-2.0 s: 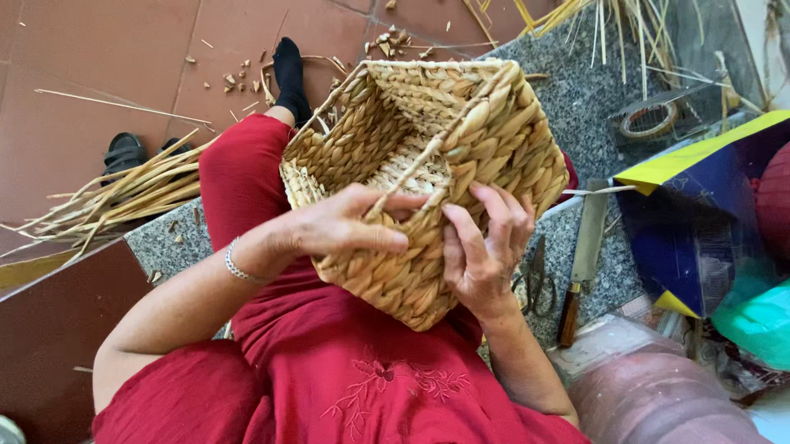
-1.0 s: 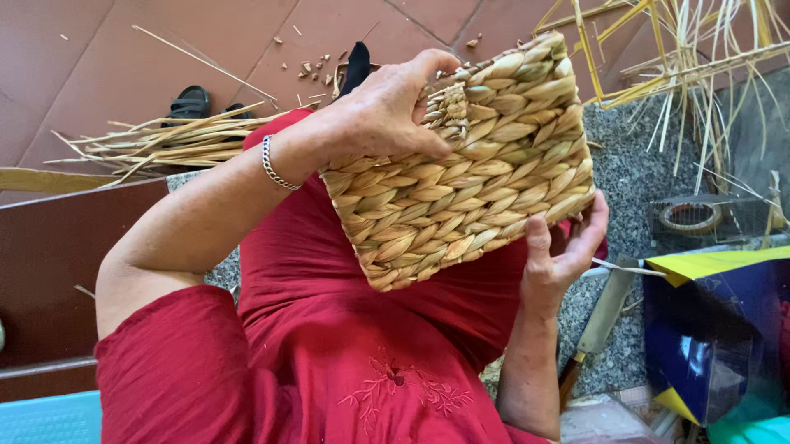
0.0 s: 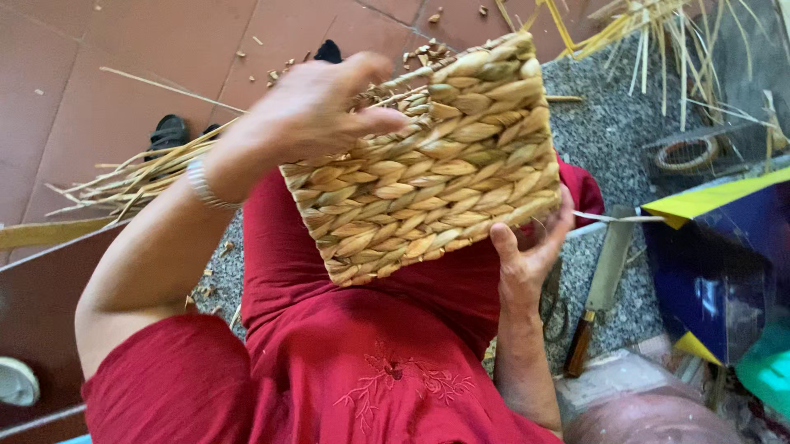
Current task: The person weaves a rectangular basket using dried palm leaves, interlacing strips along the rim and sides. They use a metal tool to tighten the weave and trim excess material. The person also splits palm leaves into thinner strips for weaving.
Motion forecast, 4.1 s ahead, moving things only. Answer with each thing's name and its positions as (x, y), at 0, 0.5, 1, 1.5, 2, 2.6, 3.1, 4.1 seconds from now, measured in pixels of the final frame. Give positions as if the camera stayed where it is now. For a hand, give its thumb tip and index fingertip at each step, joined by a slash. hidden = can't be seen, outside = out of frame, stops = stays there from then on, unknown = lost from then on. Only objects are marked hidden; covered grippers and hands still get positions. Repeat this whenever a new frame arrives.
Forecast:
rectangular woven basket: (426, 163) (446, 108) (431, 75) (440, 108) (442, 108) (423, 84) (421, 82) (412, 67)
left hand: (395, 123)/(377, 85) (388, 137)/(370, 140) (431, 184)/(430, 166) (422, 207)/(432, 190) (417, 186)/(423, 169) (380, 139)/(362, 112) (403, 172)/(379, 146) (372, 97)/(350, 73)
right hand: (494, 227)/(560, 188) (574, 182)/(570, 149) (530, 130)/(536, 118) (529, 136)/(536, 125) (524, 139)/(538, 125) (516, 132)/(531, 124) (512, 135)/(526, 123) (484, 75)/(519, 27)

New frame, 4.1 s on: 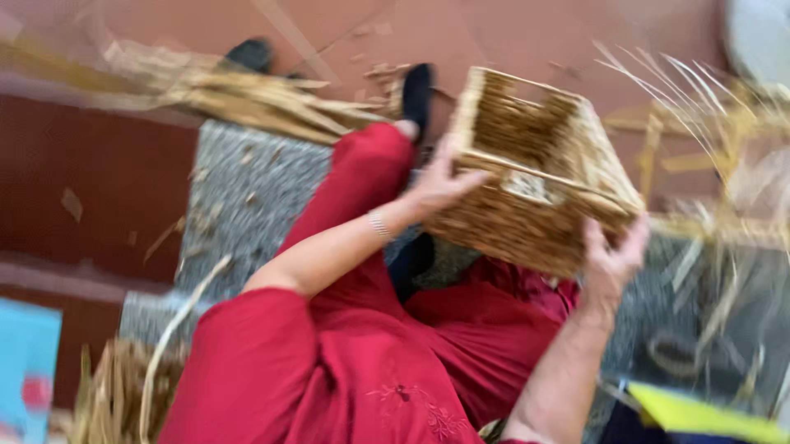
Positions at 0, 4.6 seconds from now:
rectangular woven basket: (533, 173) (531, 107)
bundle of dried leaf strips: (241, 96) (253, 42)
left hand: (485, 175)/(475, 139) (275, 42)/(281, 47)
right hand: (590, 221)/(640, 202) (548, 96)/(570, 77)

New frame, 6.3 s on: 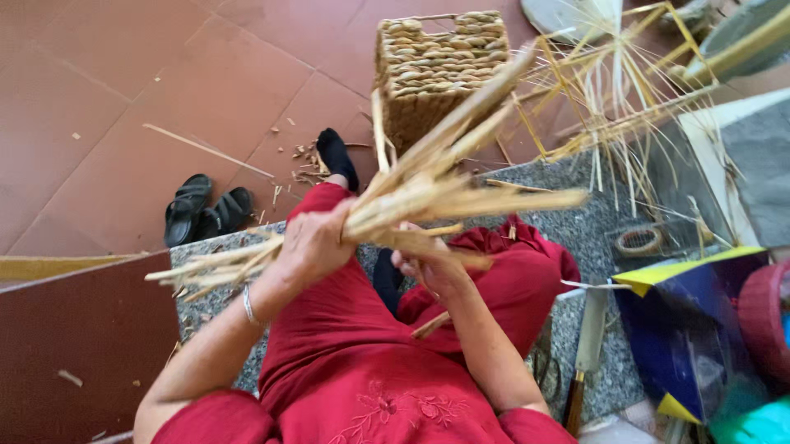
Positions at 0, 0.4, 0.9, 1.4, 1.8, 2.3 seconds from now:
bundle of dried leaf strips: (364, 216) (348, 232) (266, 206) (241, 174) (346, 124) (396, 109)
dark metal scissors: (543, 360) (543, 360) (543, 360) (541, 354) (574, 324) (544, 262)
left hand: (355, 232)/(359, 202) (335, 253)/(343, 229) (242, 242)/(245, 226) (209, 219)/(202, 197) (269, 197)/(260, 171) (393, 134)/(385, 111)
right hand: (402, 243)/(390, 238) (346, 257)/(335, 239) (504, 276)/(500, 270) (529, 356)/(551, 348) (556, 325)/(577, 316) (537, 272)/(547, 259)

